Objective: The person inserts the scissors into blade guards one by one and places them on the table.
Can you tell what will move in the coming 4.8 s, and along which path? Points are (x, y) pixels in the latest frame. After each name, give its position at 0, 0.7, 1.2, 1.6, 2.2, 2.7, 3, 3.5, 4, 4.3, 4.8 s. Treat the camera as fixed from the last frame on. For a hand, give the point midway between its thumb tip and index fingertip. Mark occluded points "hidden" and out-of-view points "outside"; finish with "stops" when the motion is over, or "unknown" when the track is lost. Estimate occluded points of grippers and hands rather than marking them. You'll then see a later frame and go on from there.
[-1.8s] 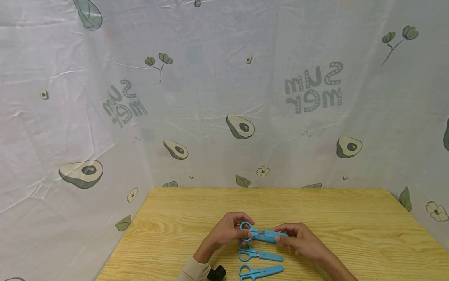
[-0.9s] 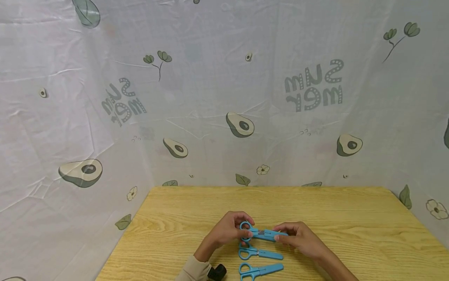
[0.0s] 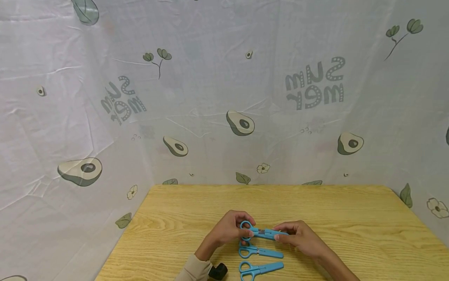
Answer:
blue-handled scissors: (254, 230) (254, 231) (254, 231) (254, 230) (257, 232) (258, 232) (258, 231) (258, 229) (258, 226) (258, 224) (255, 218)
blue blade guard: (276, 233) (276, 235) (276, 234) (276, 234) (273, 236) (273, 235) (274, 234) (274, 232) (276, 228) (274, 226) (271, 220)
left hand: (258, 230) (259, 232) (259, 232) (260, 231) (263, 232) (265, 233) (265, 232) (265, 230) (264, 226) (263, 223) (261, 215)
right hand: (278, 232) (277, 233) (277, 233) (277, 233) (274, 234) (274, 234) (273, 233) (274, 231) (278, 227) (277, 226) (276, 221)

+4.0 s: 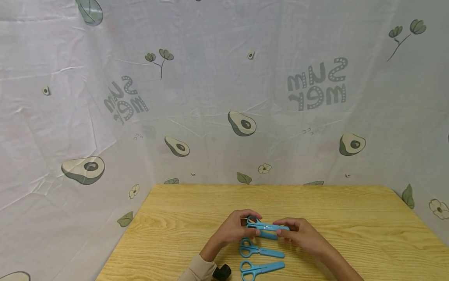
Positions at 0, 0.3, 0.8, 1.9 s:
blue-handled scissors: (260, 226) (259, 224) (256, 218) (253, 214)
blue blade guard: (277, 228) (276, 226) (273, 220) (267, 218)
left hand: (265, 226) (264, 223) (262, 215) (256, 209)
right hand: (279, 227) (278, 226) (278, 221) (277, 217)

